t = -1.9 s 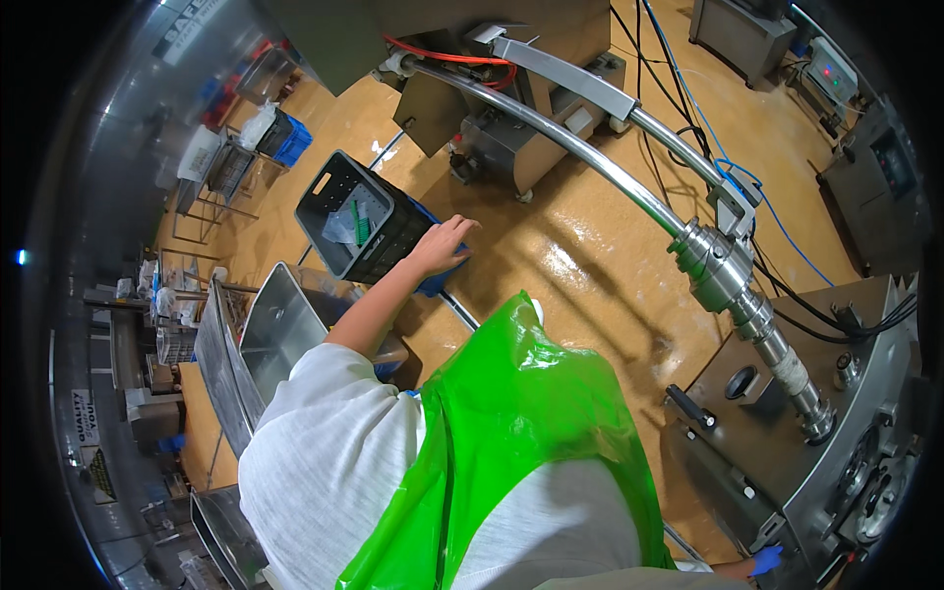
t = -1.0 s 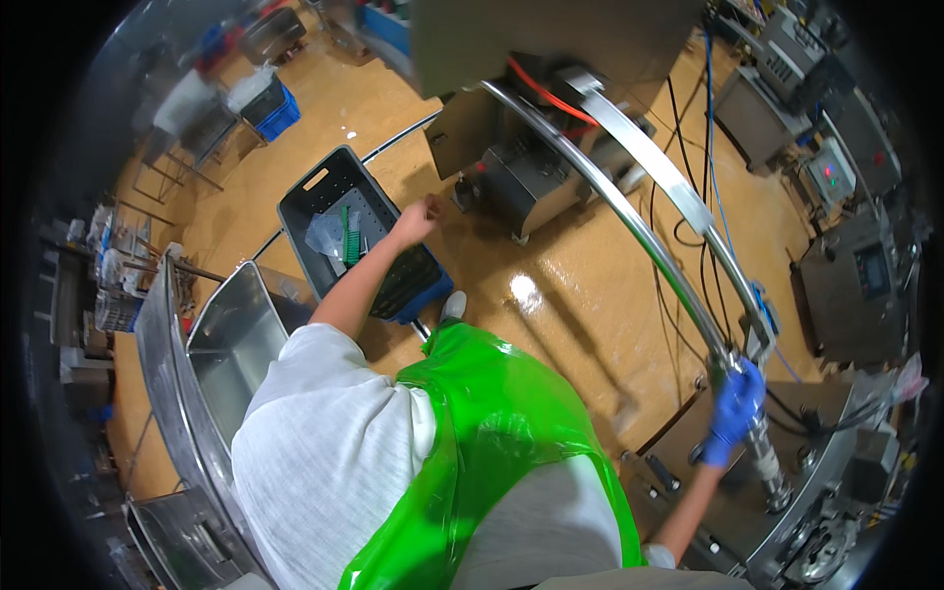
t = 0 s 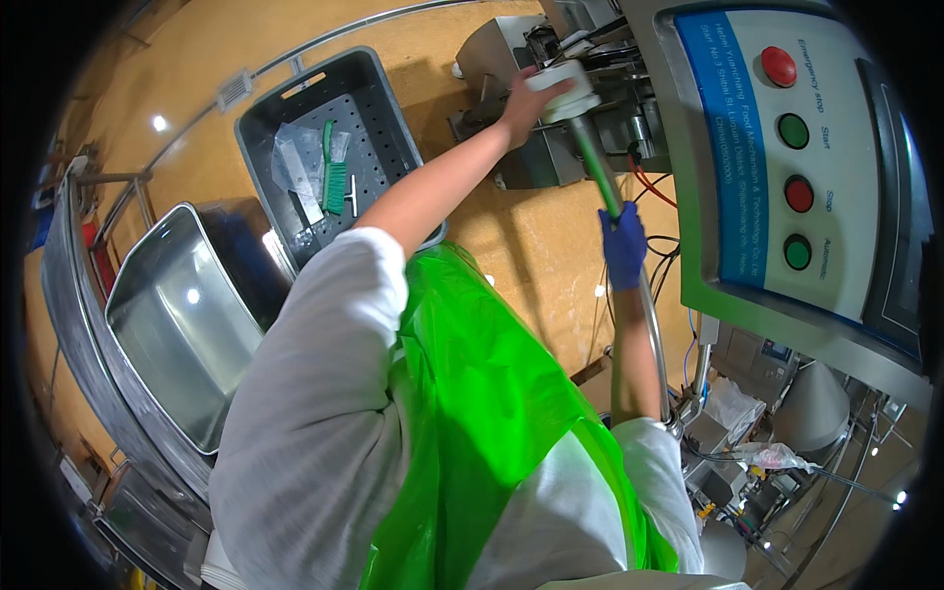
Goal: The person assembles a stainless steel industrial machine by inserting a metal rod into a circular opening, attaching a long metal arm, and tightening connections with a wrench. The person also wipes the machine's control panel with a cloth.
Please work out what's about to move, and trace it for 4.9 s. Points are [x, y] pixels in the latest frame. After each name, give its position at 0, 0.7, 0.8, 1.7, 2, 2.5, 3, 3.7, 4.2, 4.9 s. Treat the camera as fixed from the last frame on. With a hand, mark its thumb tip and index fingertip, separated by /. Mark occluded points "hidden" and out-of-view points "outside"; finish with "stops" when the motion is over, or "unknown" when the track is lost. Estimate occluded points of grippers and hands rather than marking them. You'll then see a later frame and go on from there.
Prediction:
curved steel pipe with white end fitting: [622, 236] [645, 222] [653, 217] [671, 211] [665, 205] [663, 302] [663, 302] [653, 306] [656, 315] [660, 318]
left hand: [567, 87]/[528, 75] [611, 79]/[560, 70] [623, 75]/[572, 66] [629, 90]/[588, 89] [617, 113]/[587, 109] [550, 208]/[542, 198] [649, 308]/[678, 303] [655, 288]/[668, 286] [654, 290]/[669, 289] [653, 285]/[663, 279]
right hand: [602, 213]/[621, 212] [625, 199]/[642, 201] [635, 195]/[652, 192] [652, 192]/[665, 195] [652, 200]/[667, 197] [606, 273]/[630, 262] [502, 382]/[505, 381] [602, 375]/[611, 370] [643, 404]/[650, 405] [628, 450]/[642, 450]

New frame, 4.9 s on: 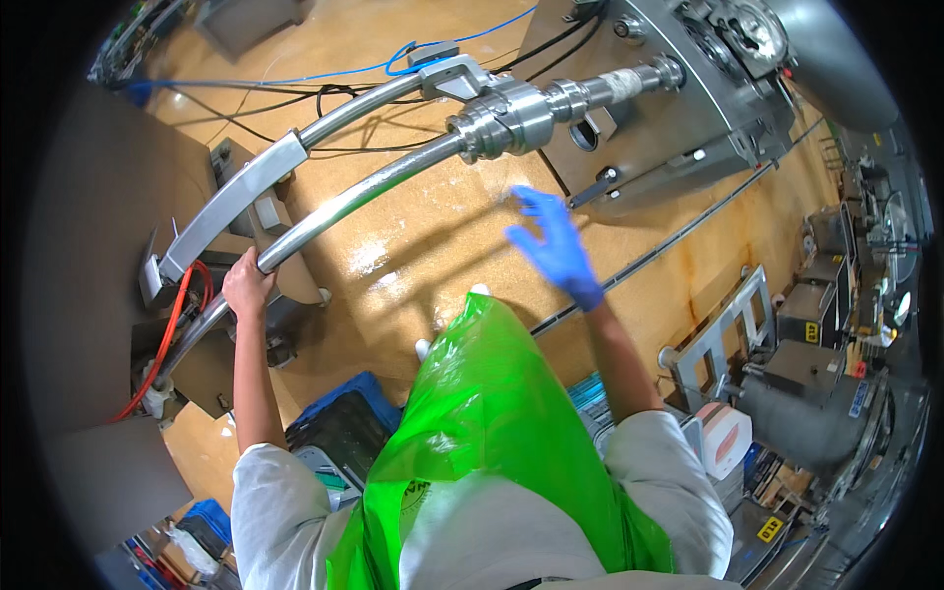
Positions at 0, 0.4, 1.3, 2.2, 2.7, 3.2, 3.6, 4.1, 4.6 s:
curved steel pipe with white end fitting: [302, 233] [324, 217] [292, 249] stops
flat steel wrench: hidden [749, 153] [752, 176] [522, 215] [514, 218] [506, 221] [502, 217] [638, 150] [753, 170]
left hand: [270, 266]/[255, 264] [302, 263]/[275, 233] [394, 207]/[359, 192] [489, 143]/[454, 158] [488, 151]/[452, 153] [485, 153]/[448, 150] [484, 154]/[446, 151] [451, 161]/[428, 137] [433, 213]/[418, 194]
right hand: [512, 231]/[520, 192] [747, 163]/[754, 162] [759, 160]/[759, 177] [550, 267]/[553, 256] [535, 267]/[539, 260] [527, 268]/[531, 264] [524, 266]/[527, 260] [629, 217]/[633, 218] [765, 152]/[760, 153]

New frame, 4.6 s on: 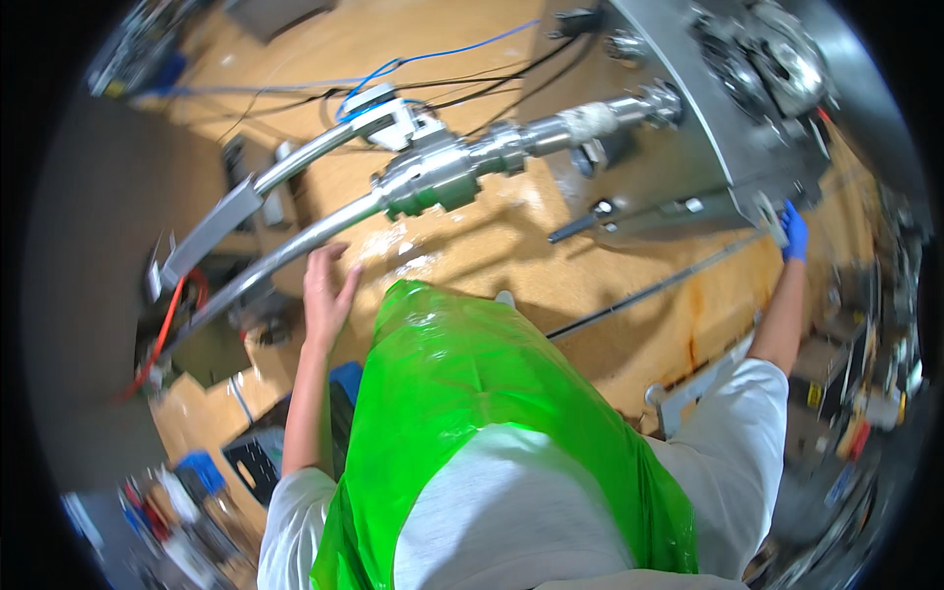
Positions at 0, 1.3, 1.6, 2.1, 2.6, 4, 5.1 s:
curved steel pipe with white end fitting: [273, 261] [273, 261] [243, 261] [234, 246] [256, 377] [209, 282] [245, 260]
left hand: [356, 267]/[343, 250] [311, 399]/[301, 387] [251, 420]/[250, 416] [185, 401]/[197, 389] [219, 445]/[226, 439] [170, 357]/[191, 355] [234, 395]/[236, 390]
right hand: [790, 201]/[783, 201] [304, 300]/[290, 287] [226, 310]/[203, 299] [224, 294]/[223, 273] [260, 384]/[257, 367] [220, 284]/[220, 263] [219, 297]/[206, 277]

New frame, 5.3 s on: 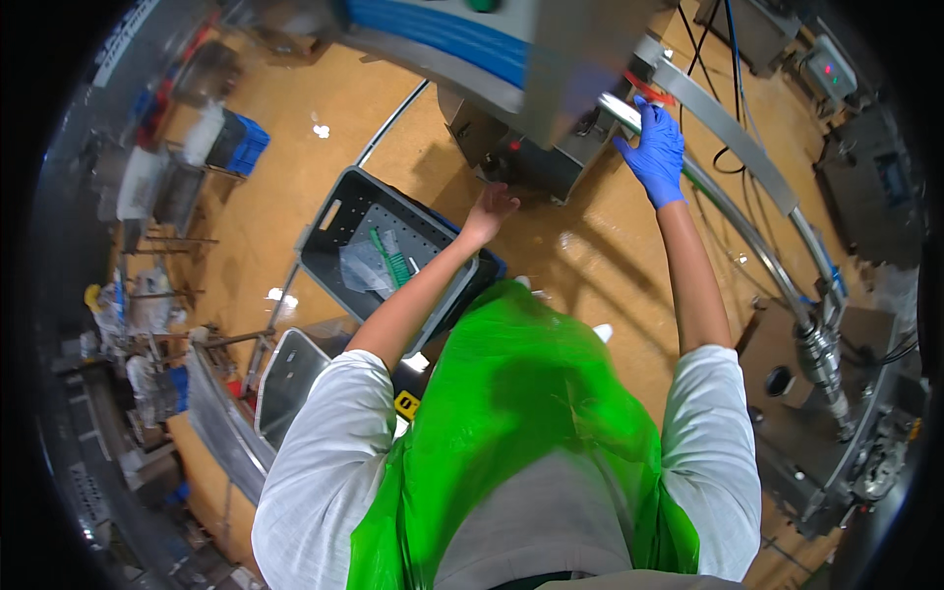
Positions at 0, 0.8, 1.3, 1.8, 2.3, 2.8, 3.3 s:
curved steel pipe with white end fitting: [693, 171] [719, 212] [728, 214] [762, 252] stops
left hand: [516, 204]/[503, 187] [675, 177]/[686, 168] [684, 172]/[692, 160] [649, 281]/[667, 276] [629, 342]/[637, 332] [673, 339]/[683, 328] [740, 405]/[746, 392]
right hand: [623, 133]/[640, 100] [612, 355]/[615, 347] [590, 358]/[594, 351] [582, 358]/[586, 352] [635, 377]/[639, 376] [798, 472]/[802, 472] [800, 505]/[793, 507]

